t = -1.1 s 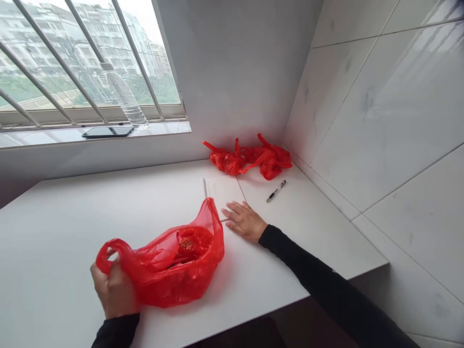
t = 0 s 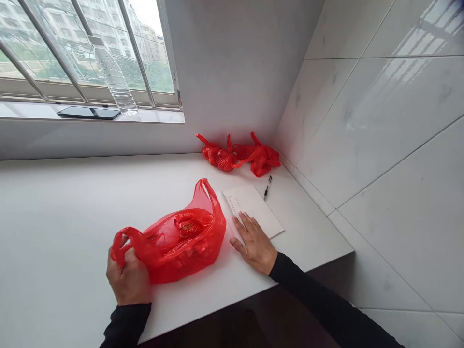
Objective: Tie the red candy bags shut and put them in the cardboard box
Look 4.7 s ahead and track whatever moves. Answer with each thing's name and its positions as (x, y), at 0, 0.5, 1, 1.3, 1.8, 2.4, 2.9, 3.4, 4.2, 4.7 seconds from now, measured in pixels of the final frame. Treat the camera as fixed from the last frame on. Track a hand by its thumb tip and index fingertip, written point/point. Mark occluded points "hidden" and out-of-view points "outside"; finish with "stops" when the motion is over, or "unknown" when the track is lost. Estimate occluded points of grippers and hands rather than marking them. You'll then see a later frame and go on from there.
red plastic candy bag: (183, 243) (181, 242) (187, 248) (194, 260) (197, 265) (201, 265) (196, 269) (197, 266) (200, 263) (194, 268)
white notepad: (253, 210) (238, 189) stops
left hand: (138, 246)/(133, 232) (141, 245)/(142, 230) (148, 243)/(153, 228) (154, 245)/(151, 227) (177, 293)/(194, 270) (206, 301)/(191, 321) (175, 292)/(182, 281) (177, 294)/(189, 286) (187, 260)/(201, 250) (151, 302)/(130, 264)
right hand: (231, 241)/(233, 218) (219, 205)/(221, 191) (202, 223)/(199, 223) (211, 247)/(207, 241) (220, 250)/(213, 241) (231, 270)/(223, 264) (227, 269)/(215, 265) (226, 268)/(214, 260) (222, 252)/(210, 238) (244, 218)/(241, 212)

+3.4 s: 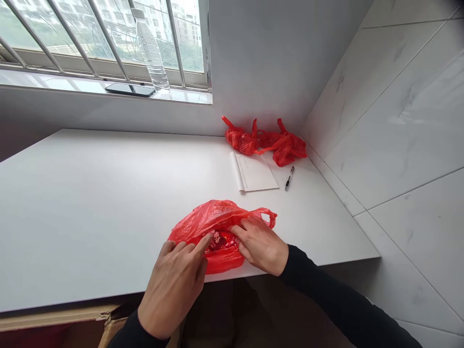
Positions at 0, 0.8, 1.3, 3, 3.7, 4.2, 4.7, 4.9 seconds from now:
red plastic candy bag: (215, 235) (219, 232) (217, 233) (230, 250) (231, 268) (227, 262) stops
left hand: (198, 253)/(208, 250) (208, 228)/(219, 222) (180, 253)/(164, 219) (169, 244)/(188, 237) (240, 233)/(242, 238) (225, 216)/(233, 236) (214, 243)/(224, 239) (202, 245)/(227, 232)
right hand: (241, 242)/(230, 233) (240, 227)/(229, 213) (266, 198)/(263, 193) (277, 246)/(261, 230) (235, 238)/(222, 219) (240, 224)/(230, 217) (231, 225)/(217, 220) (228, 231)/(214, 232)

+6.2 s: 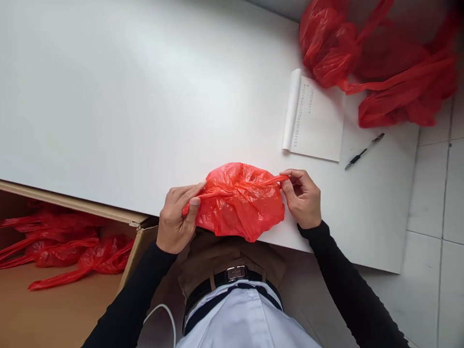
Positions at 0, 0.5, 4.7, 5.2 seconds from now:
red plastic candy bag: (239, 200) (221, 206) hidden hidden
red plastic candy bag: hidden hidden outside (275, 181)
left hand: (196, 203)/(204, 184) (158, 233)/(170, 205) (219, 168)/(218, 151) (238, 182)/(242, 164)
right hand: (283, 182)/(281, 179) (299, 193)/(297, 190) (310, 116)/(321, 80) (305, 205)/(306, 191)

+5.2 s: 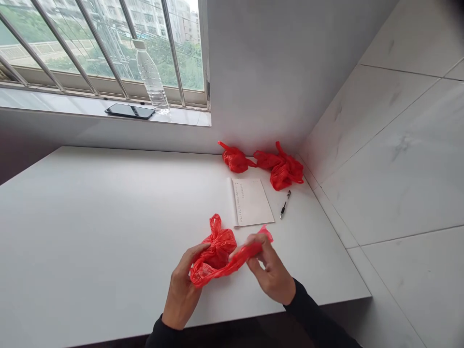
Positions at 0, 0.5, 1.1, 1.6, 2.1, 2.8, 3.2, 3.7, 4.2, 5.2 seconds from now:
red plastic candy bag: (217, 251) (218, 259) (216, 266) (216, 263) (205, 276) (210, 280) (212, 283) (202, 285) (203, 293) (217, 290)
left hand: (209, 262)/(210, 246) (189, 266)/(195, 249) (200, 270)/(201, 256) (188, 263)/(179, 279) (183, 271)/(182, 267) (183, 281)/(185, 256) (196, 275)/(202, 268) (175, 281)/(168, 272) (170, 292)/(172, 304) (184, 293)/(185, 315)
right hand: (249, 262)/(239, 252) (248, 255)/(242, 231) (238, 254)/(236, 243) (257, 240)/(258, 232) (228, 269)/(219, 254) (230, 273)/(226, 251) (224, 281)/(222, 273) (225, 288)/(218, 276) (225, 293)/(211, 268) (252, 273)/(244, 260)

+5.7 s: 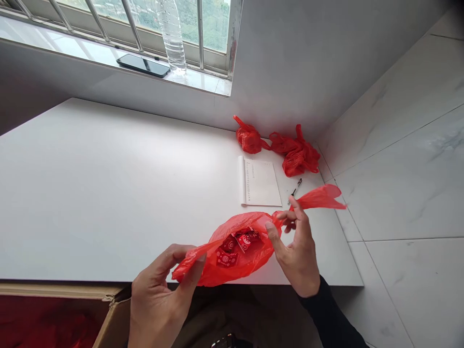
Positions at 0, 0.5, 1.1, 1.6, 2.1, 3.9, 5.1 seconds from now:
red plastic candy bag: (234, 249) (237, 250) (230, 252) (241, 251) (240, 253) (244, 263) (233, 255)
left hand: (203, 253)/(199, 265) (205, 257)/(205, 254) (204, 255)/(195, 244) (200, 261)/(207, 253) (190, 231)/(207, 239) unknown
right hand: (271, 225)/(291, 197) (276, 217)/(289, 198) (256, 240)/(258, 248) (293, 214)/(285, 208) (279, 217)/(267, 220) (227, 242)/(217, 213) (235, 227)/(231, 226)

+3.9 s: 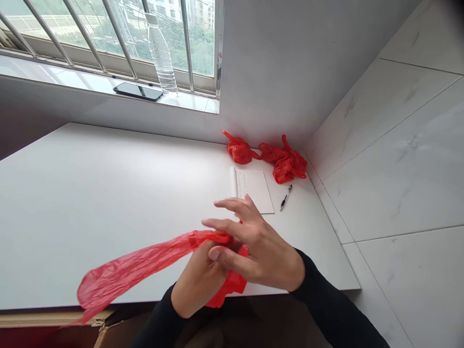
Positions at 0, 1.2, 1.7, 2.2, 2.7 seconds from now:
red plastic candy bag: (229, 271) (223, 266) (220, 267) (223, 262) (225, 279)
right hand: (213, 251)/(204, 224) (225, 238)/(222, 237) (248, 220)/(249, 218) (238, 249)/(229, 236) (239, 266)/(234, 245)

